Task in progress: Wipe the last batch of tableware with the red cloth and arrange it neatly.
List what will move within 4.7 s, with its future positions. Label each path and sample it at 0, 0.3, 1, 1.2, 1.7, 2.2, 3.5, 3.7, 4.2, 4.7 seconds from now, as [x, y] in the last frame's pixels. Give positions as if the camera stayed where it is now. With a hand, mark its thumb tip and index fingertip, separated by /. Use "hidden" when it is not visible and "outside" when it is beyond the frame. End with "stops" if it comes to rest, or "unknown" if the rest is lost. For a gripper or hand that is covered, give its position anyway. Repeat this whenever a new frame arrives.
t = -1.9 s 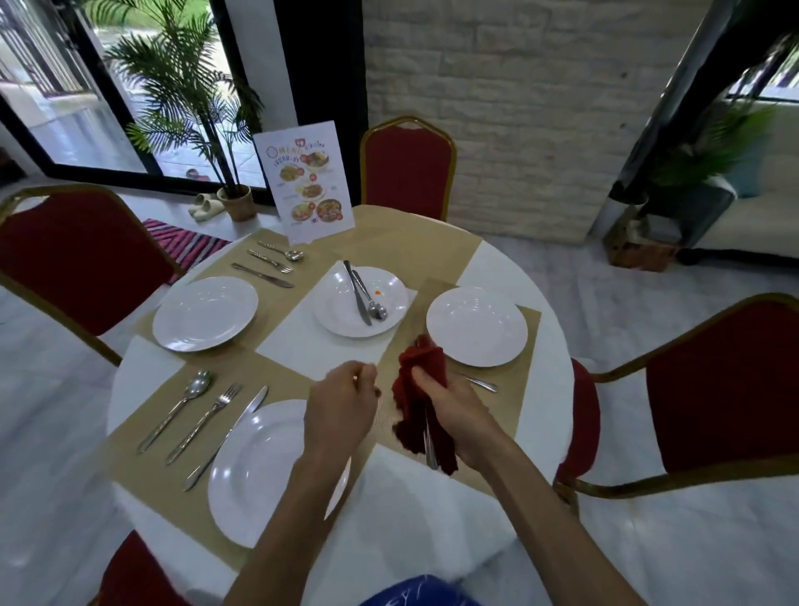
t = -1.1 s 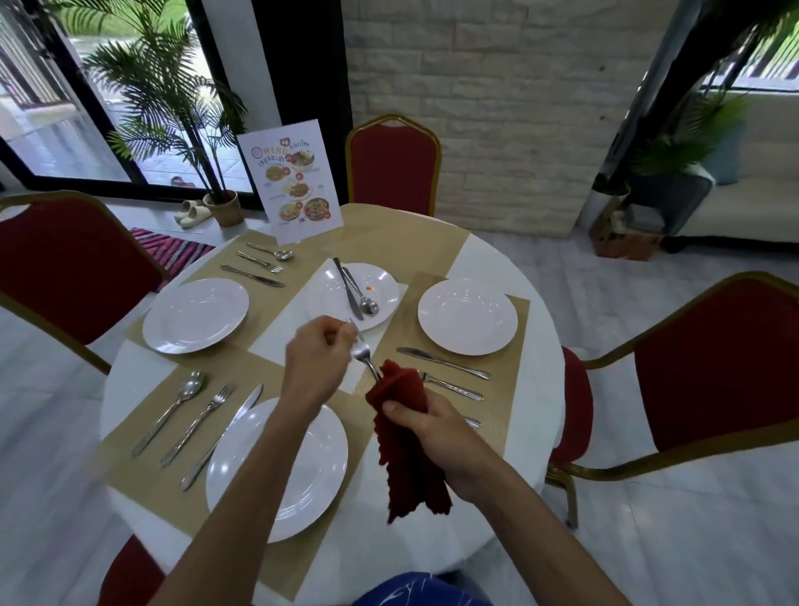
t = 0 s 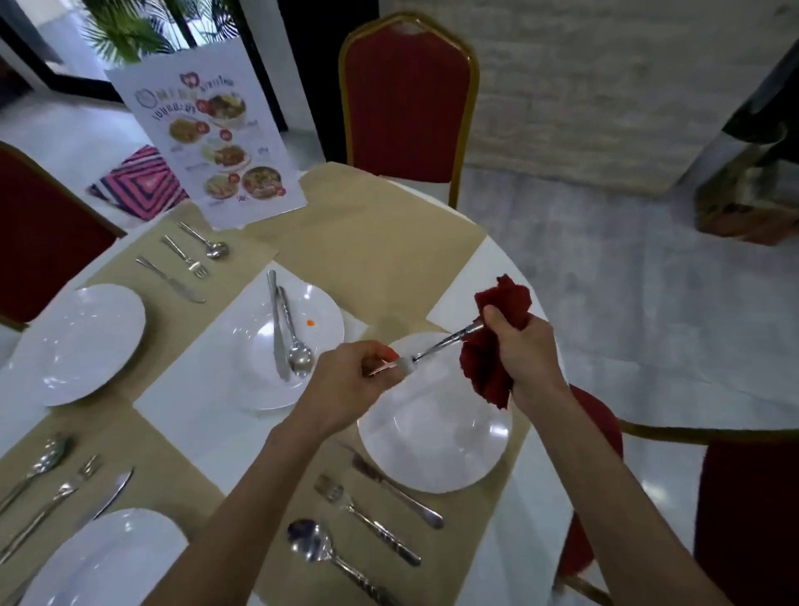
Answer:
red cloth: [492, 342] [459, 271] [459, 275] [450, 276] [395, 301] [392, 349] outside outside [225, 575] [304, 507]
silver fork: [434, 347] [418, 288] [386, 246] stops
silver table knife: [277, 325] [277, 325] [277, 325] [277, 325] [277, 325] [272, 325] [167, 500] [153, 530] [240, 584] [294, 547]
left hand: [406, 370]/[398, 364] [404, 312]/[403, 317] [380, 252]/[378, 255] [380, 252]/[375, 257] [289, 290]/[291, 293] [272, 307]/[275, 326] [178, 509]/[190, 528] [139, 536]/[155, 555] outside outside
right hand: [486, 307]/[481, 324] [453, 242]/[451, 251] [455, 250]/[451, 257] [446, 251]/[443, 255] [400, 252]/[379, 286] [388, 298]/[375, 325] outside [255, 558]/[246, 567] [208, 534]/[188, 559] [299, 468]/[307, 464]

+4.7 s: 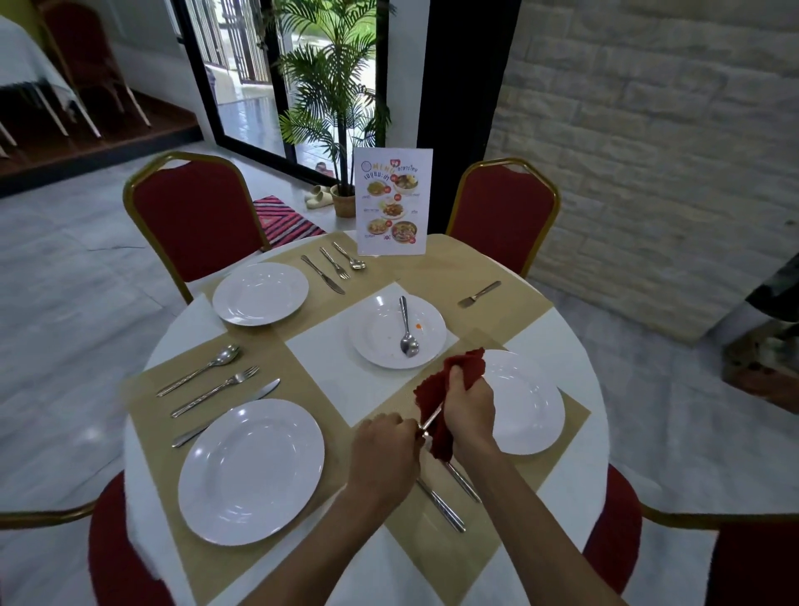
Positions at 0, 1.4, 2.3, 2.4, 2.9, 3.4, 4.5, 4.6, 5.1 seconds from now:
red cloth: [446, 395] [437, 438] [432, 477] [428, 461] [481, 354] [518, 309] [513, 316] [506, 321] [487, 332]
silver table knife: [431, 421] [431, 444] [410, 363] [428, 352] [471, 279] [467, 265] [464, 284] stops
left hand: [418, 455]/[412, 458] [421, 428]/[409, 455] [416, 372]/[428, 379] [433, 368]/[443, 376] [469, 282]/[478, 282] [471, 263]/[467, 272] [442, 274]/[441, 273] [417, 281]/[415, 284] [409, 316]/[407, 325]
right hand: [456, 364]/[450, 373] [431, 405]/[421, 413] [423, 424]/[409, 437] [427, 410]/[414, 413] [477, 327]/[463, 337] [515, 290]/[508, 296] [516, 285]/[506, 301] [509, 292]/[500, 302] [496, 297]/[480, 307]

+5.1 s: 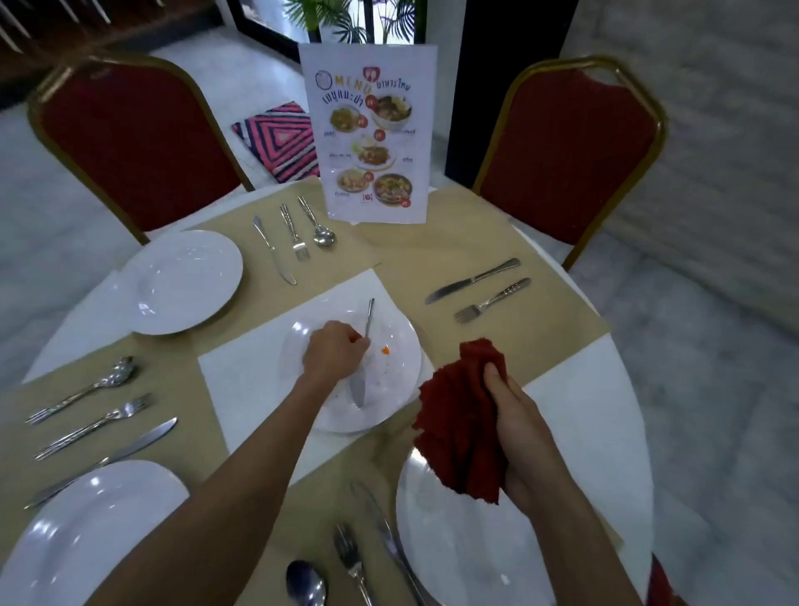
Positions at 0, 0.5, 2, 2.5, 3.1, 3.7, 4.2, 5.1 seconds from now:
red cloth: [461, 422] [291, 589] outside outside outside outside outside [610, 461]
silver spoon: [363, 352] [320, 475] outside outside outside outside outside [525, 437]
left hand: [365, 342]/[361, 355] [331, 450]/[323, 463] outside outside outside outside [124, 600]/outside [496, 483]/[484, 461]
right hand: [488, 361]/[461, 366] [311, 514]/[291, 506] outside outside/[303, 585] outside outside outside [611, 427]/[598, 433]

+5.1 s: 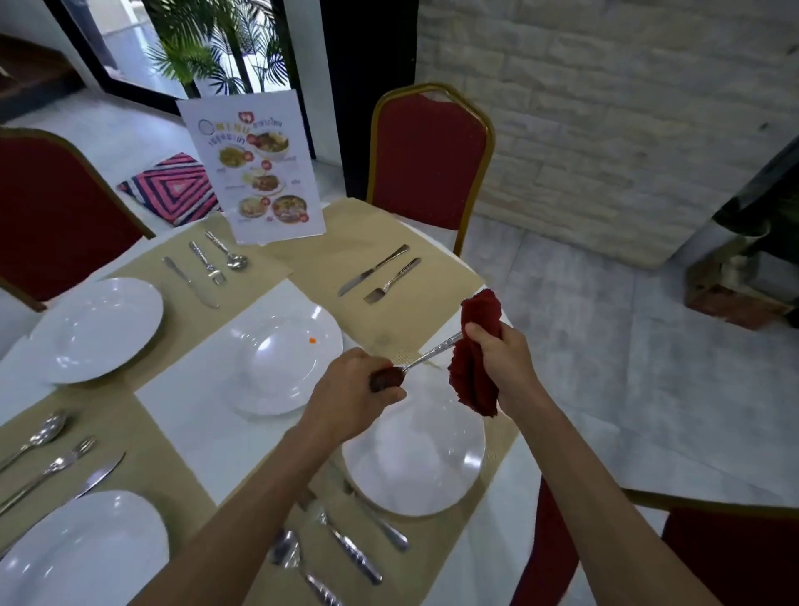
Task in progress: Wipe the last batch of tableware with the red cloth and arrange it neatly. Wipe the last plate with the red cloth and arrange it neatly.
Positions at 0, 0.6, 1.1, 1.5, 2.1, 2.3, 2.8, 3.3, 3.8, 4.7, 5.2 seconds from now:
red cloth: [474, 352] [465, 327] [459, 328] [463, 327] [377, 361] [369, 380] [257, 422] [210, 572] outside [225, 540] [251, 511]
silver spoon: [421, 359] [416, 297] stops
white plate: [277, 357] [277, 357] [277, 357] [277, 357] [277, 357] [282, 360] [270, 483] [164, 561] [160, 592] outside outside
left hand: [402, 390]/[393, 380] [410, 309]/[396, 318] [418, 313]/[403, 301] [414, 309]/[394, 304] [256, 382]/[233, 406] [248, 387]/[237, 395] [138, 493]/[183, 473] [2, 563]/[67, 554] [5, 594]/[67, 578] outside/[69, 555] [59, 570]/[100, 583]
right hand: [468, 329]/[464, 337] [467, 304]/[464, 310] [458, 302]/[461, 306] [461, 303]/[458, 309] [382, 317]/[369, 329] [376, 333]/[357, 345] [228, 431]/[240, 441] outside/[187, 598] outside [231, 548]/[236, 513] [256, 519]/[263, 488]

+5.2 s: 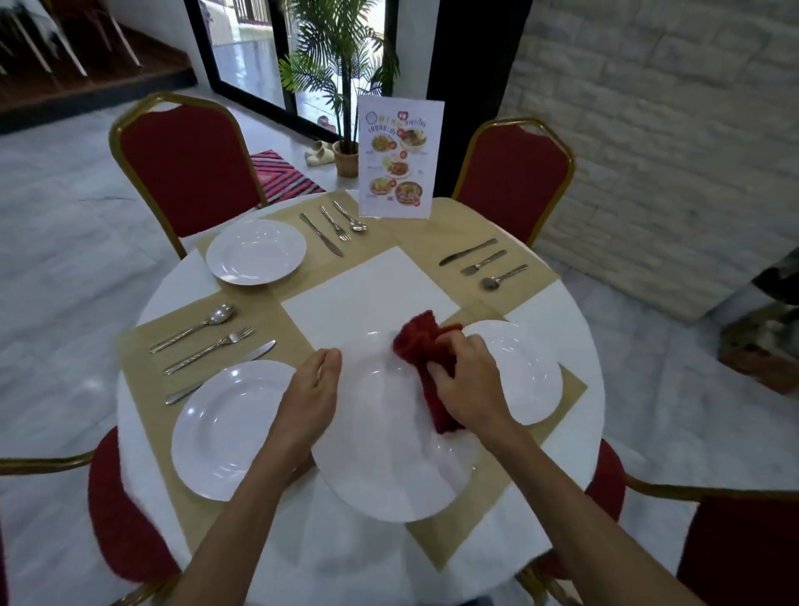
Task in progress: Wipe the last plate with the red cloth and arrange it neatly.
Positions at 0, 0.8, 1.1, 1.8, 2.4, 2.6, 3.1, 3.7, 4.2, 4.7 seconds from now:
red cloth: [427, 360] [411, 403] [439, 391] [451, 370] [452, 390] [454, 386] [452, 351] [448, 352] [461, 353] [450, 255]
white plate: [392, 425] [390, 350] [390, 342] [388, 378] [375, 384] [383, 411] [403, 322] [375, 363] [378, 382] [367, 386]
left hand: [334, 347]/[352, 365] [335, 287]/[345, 307] [317, 333]/[333, 337] [355, 319]/[363, 335] [318, 341]/[330, 341] [333, 342]/[349, 360] [341, 323]/[352, 314] [340, 354]/[349, 346] [337, 367]/[344, 358] [367, 254]/[353, 242]
right hand: [432, 364]/[436, 347] [416, 378]/[416, 377] [433, 369]/[435, 363] [435, 347]/[453, 336] [434, 375]/[441, 357] [432, 365]/[440, 347] [451, 325]/[457, 329] [437, 337]/[450, 331] [445, 340]/[454, 337] [445, 235]/[443, 242]

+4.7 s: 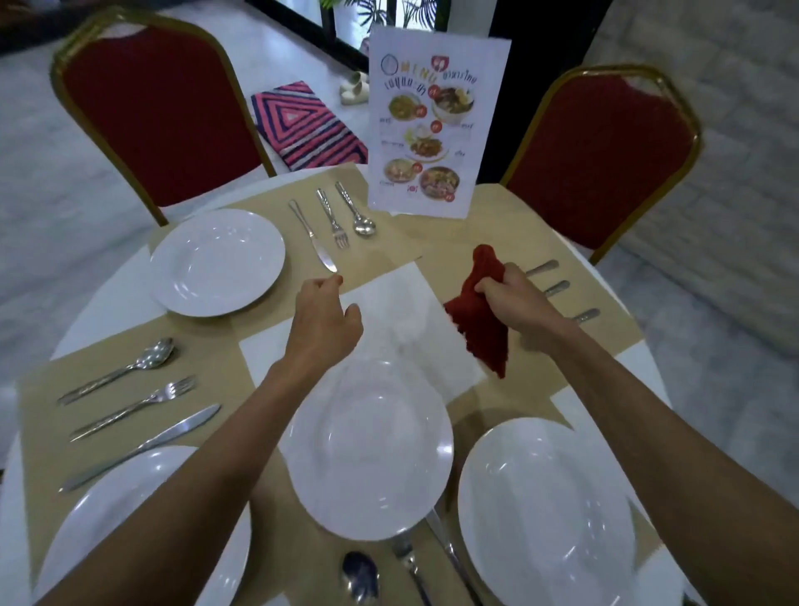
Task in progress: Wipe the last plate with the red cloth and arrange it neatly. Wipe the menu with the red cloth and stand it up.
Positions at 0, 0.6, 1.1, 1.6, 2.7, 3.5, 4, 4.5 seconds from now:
red cloth: [481, 312] [481, 157] [533, 184] [399, 421] [277, 596] outside outside outside
white picture menu: [432, 126] [433, 122] [467, 154] [419, 454] outside outside outside outside
left hand: [351, 303]/[335, 276] [370, 125]/[371, 131] [390, 123]/[402, 137] [318, 370]/[332, 407] outside [278, 585]/[319, 597] [199, 558]/[234, 584] [186, 541]/[219, 576]
right hand: [478, 283]/[474, 288] [496, 128]/[499, 133] [544, 130]/[537, 129] [406, 384]/[420, 319] outside/[224, 518] outside outside outside/[519, 595]

